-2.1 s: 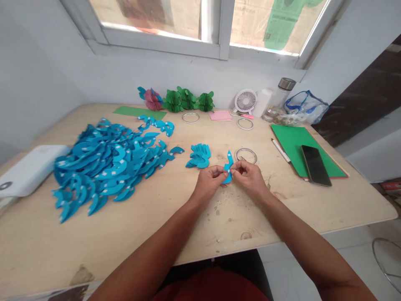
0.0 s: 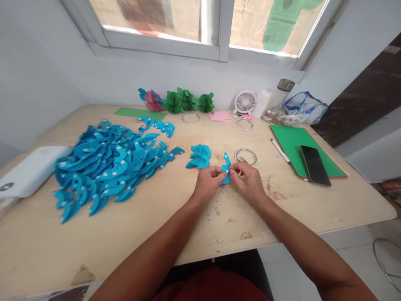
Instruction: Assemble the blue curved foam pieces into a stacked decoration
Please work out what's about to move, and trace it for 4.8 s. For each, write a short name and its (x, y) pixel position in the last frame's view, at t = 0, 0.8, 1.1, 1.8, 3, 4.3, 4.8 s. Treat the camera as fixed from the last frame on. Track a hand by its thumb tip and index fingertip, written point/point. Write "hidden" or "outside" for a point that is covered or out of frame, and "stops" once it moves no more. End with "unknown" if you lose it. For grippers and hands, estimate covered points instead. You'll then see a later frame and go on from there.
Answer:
blue curved foam piece: (226, 168) (227, 168) (229, 168) (232, 167) (223, 162) (224, 162) (222, 159)
small dark thread snips: (242, 159) (242, 159) (242, 159) hidden (246, 162) (261, 154) (253, 162)
right hand: (232, 172)/(228, 174) (232, 171)/(230, 173) (230, 172)/(235, 176) (231, 170)/(235, 173) (245, 167)/(245, 157) (254, 156)/(255, 154) (251, 169)/(244, 157)

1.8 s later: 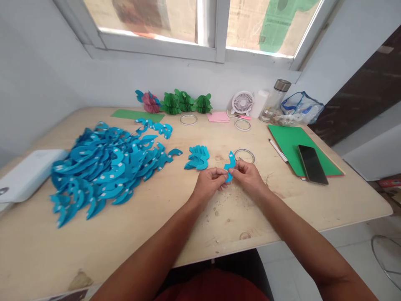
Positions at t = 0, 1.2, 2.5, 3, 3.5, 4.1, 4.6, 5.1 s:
blue curved foam piece: (230, 167) (220, 163) (222, 163) (220, 161) (214, 158) (218, 157) (212, 151) (212, 148)
thin white tape roll: (244, 157) (244, 157) (244, 157) (244, 159) (233, 161) (230, 163) (230, 166) (231, 168)
small dark thread snips: hidden (244, 162) (259, 153) (251, 162) (242, 162) (239, 163) (239, 166) (245, 164)
left hand: (229, 176)/(228, 177) (224, 173)/(221, 171) (224, 173)/(225, 172) (222, 172)/(226, 170) (226, 173)/(226, 161) (219, 168)/(222, 168) (212, 164)/(214, 165) (214, 165)/(217, 156)
right hand: (229, 170)/(233, 174) (243, 167)/(243, 157) (252, 156)/(253, 154) (249, 169)/(242, 158) (238, 170)/(233, 154) (234, 173)/(230, 156) (237, 177)/(228, 161) (237, 178)/(231, 161)

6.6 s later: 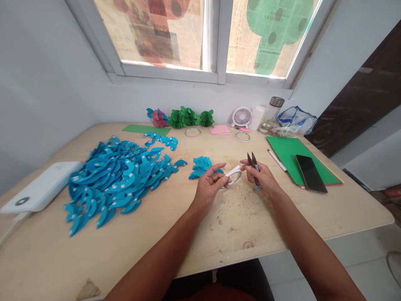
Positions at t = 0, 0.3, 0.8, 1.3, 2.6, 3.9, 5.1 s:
small dark thread snips: (253, 164) (248, 171) (240, 170) (239, 170) stops
left hand: (228, 177)/(225, 165) (227, 177)/(225, 166) (227, 177)/(229, 168) stops
right hand: (246, 168)/(242, 163) (249, 164)/(237, 170) (240, 171)/(236, 180) (239, 171)/(235, 180) (238, 172)/(235, 180) (236, 174)/(233, 180) (235, 174)/(233, 179)

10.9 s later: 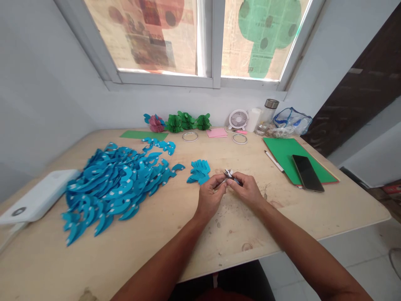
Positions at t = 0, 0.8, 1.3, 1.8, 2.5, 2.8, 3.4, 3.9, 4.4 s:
left hand: (229, 183)/(231, 178) (229, 182)/(230, 177) (222, 178)/(222, 171) (224, 179)/(225, 174) stops

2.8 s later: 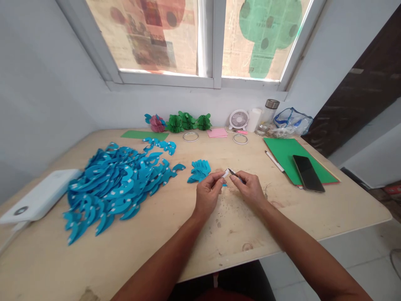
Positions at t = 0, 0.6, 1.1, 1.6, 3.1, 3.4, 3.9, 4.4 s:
thin white tape roll: (224, 176) (223, 177) (223, 176) (225, 176) hidden (244, 169) stops
small dark thread snips: (236, 176) (233, 179) (233, 178) (237, 176) (245, 170) (233, 178) (229, 183) (229, 184)
small white tape piece: hidden hidden hidden hidden (242, 163) (230, 171) (225, 177) (225, 179)
left hand: (225, 179)/(226, 174) (225, 179)/(226, 173) (225, 179)/(226, 173) (226, 180)/(226, 173) (234, 176)/(238, 171) (222, 172)/(222, 168) (222, 174)/(223, 177) (222, 175)/(223, 178)
right hand: (232, 177)/(232, 184) (227, 182)/(228, 184) (228, 182)/(228, 185) (232, 178)/(233, 183) (240, 171)/(243, 173) (230, 180)/(236, 181) (227, 186)/(233, 186) (226, 188)/(232, 186)

